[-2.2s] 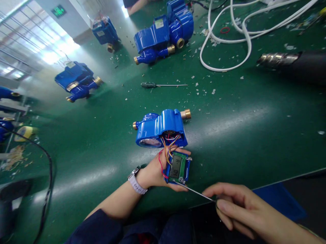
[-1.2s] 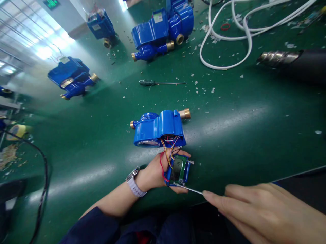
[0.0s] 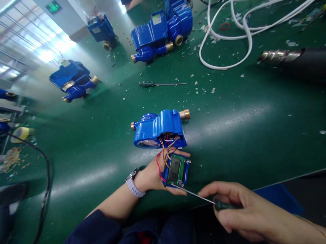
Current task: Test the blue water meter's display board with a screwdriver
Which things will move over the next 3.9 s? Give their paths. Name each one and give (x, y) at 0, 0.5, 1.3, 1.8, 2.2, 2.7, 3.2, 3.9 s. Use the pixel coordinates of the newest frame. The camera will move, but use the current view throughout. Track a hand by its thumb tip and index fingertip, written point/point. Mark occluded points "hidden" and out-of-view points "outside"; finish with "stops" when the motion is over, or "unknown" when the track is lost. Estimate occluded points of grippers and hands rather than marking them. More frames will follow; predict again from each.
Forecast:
flathead screwdriver with dark green handle: (211, 202) (203, 194) (203, 193) (202, 199) (201, 196) (199, 197) (198, 194) (196, 197)
left hand: (187, 199)/(187, 158) (180, 200)/(186, 159) (183, 202)/(188, 163) (184, 202)/(188, 165) (187, 202)/(188, 167) (187, 203)/(186, 166) stops
right hand: (214, 215)/(197, 201) (214, 191)/(196, 195) (227, 193)/(201, 194) (207, 201)/(192, 186) (230, 199)/(199, 196) (230, 201)/(199, 199) (234, 201)/(197, 197) (211, 196)/(191, 196)

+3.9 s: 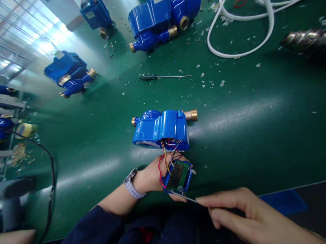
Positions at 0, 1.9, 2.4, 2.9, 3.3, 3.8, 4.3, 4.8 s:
LCD display board in blue frame: (178, 177) (181, 176) (181, 176) (180, 178) (181, 176) (180, 184) (183, 190) (184, 189)
flathead screwdriver with dark green handle: (201, 203) hidden hidden hidden (212, 208) (204, 218) (206, 222) (202, 220)
left hand: (190, 208)/(189, 167) (183, 206)/(188, 156) (186, 205)/(190, 163) (187, 202)/(189, 165) (181, 222)/(186, 151) (146, 170)/(183, 152) (158, 179)/(189, 164) (161, 179)/(190, 166)

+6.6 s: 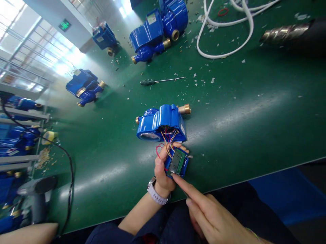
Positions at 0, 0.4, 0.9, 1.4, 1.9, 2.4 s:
flathead screwdriver with dark green handle: (187, 197) (188, 199) (198, 191) (191, 188) (190, 195) (185, 191)
right hand: (187, 201)/(172, 178) (186, 202)/(174, 182) (228, 209)/(193, 198) (226, 208)/(189, 190) (201, 200)/(171, 177) (182, 193)/(168, 174)

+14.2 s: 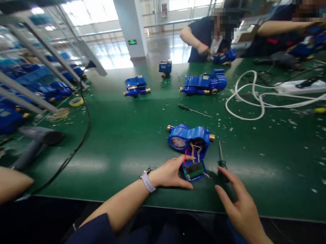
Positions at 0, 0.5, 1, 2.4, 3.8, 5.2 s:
flathead screwdriver with dark green handle: (222, 163) (228, 161) (242, 193) (213, 196) (210, 197) (204, 198)
left hand: (193, 191)/(193, 160) (192, 191)/(193, 160) (189, 187)/(201, 157) (190, 193)/(203, 162) (192, 195)/(203, 164) (188, 157)/(198, 155)
right hand: (221, 185)/(221, 170) (227, 167)/(226, 158) (247, 195)/(236, 184) (231, 209)/(213, 199) (239, 221)/(212, 200) (223, 218)/(201, 198)

